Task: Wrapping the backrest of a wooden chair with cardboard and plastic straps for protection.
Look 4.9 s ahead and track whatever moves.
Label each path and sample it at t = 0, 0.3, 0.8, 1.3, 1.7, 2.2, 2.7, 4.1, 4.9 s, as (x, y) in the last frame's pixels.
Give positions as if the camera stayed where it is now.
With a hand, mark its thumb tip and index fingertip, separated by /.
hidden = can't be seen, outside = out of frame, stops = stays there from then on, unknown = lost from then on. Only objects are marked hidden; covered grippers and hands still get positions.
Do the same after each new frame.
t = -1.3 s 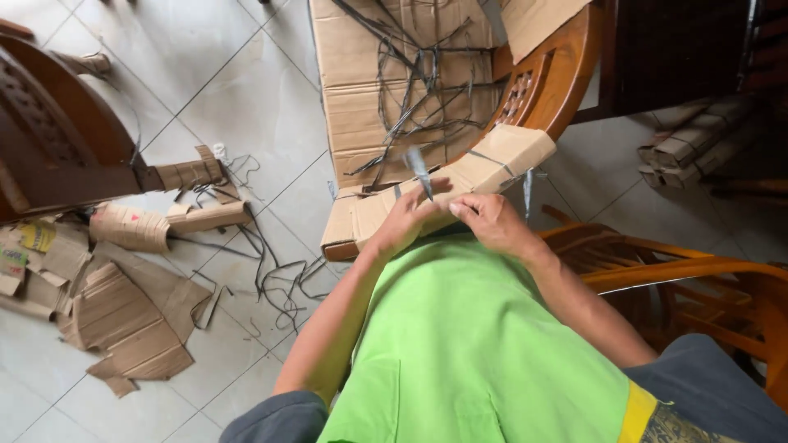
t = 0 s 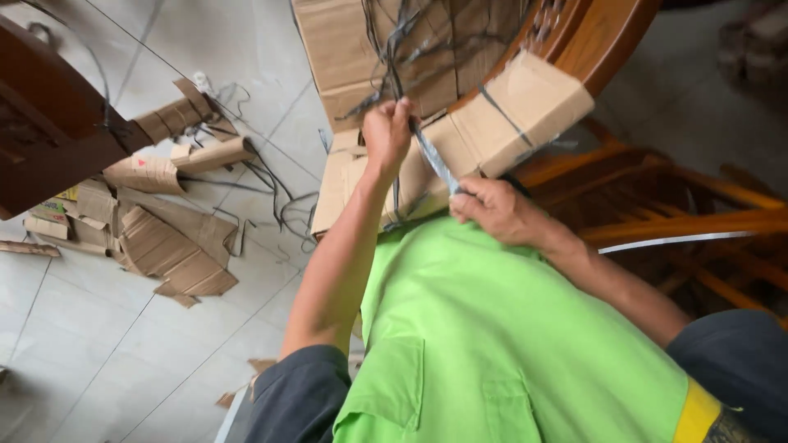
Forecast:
grey plastic strap: (433, 158) (448, 162) (435, 183) (436, 179) (433, 177) (439, 170) (461, 150) (480, 184) (468, 189)
left hand: (407, 100)/(416, 114) (413, 104)/(409, 114) (422, 122)/(426, 124) (416, 125)/(412, 132) (412, 126)/(405, 132) (440, 98)/(438, 93) (478, 186)/(490, 182) (482, 194)/(465, 196) (462, 171)/(471, 156)
right hand: (452, 202)/(460, 217) (489, 198)/(496, 220) (456, 191)/(472, 185) (449, 189)/(470, 171) (446, 197)/(468, 167) (441, 220)/(462, 182) (475, 196)/(474, 190) (489, 195)/(488, 189) (470, 194)/(464, 190)

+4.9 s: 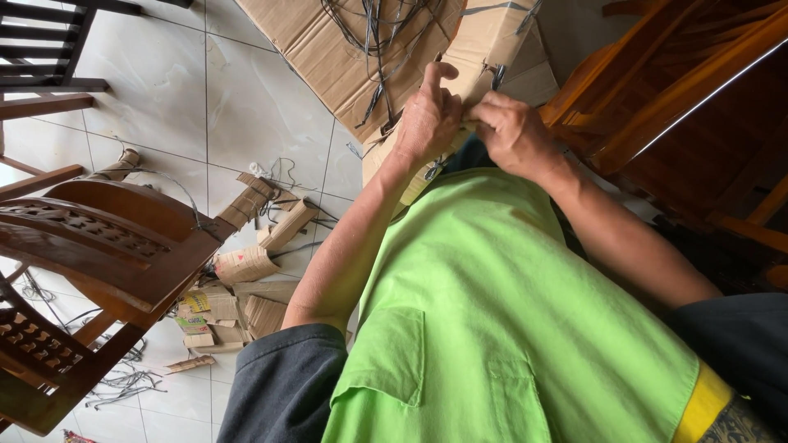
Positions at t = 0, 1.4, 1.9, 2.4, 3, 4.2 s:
grey plastic strap: (468, 113) (495, 105) (475, 93) (475, 92) (466, 88) (467, 99)
left hand: (451, 99)/(452, 79) (484, 111)/(485, 105) (480, 101)/(470, 116) (477, 92)/(465, 83) (467, 106)/(470, 63) (468, 110)/(468, 110)
right hand: (471, 116)/(465, 117) (522, 95)/(530, 113) (485, 94)/(488, 99) (484, 105)/(484, 93) (480, 103)/(474, 96) (471, 101)/(470, 102)

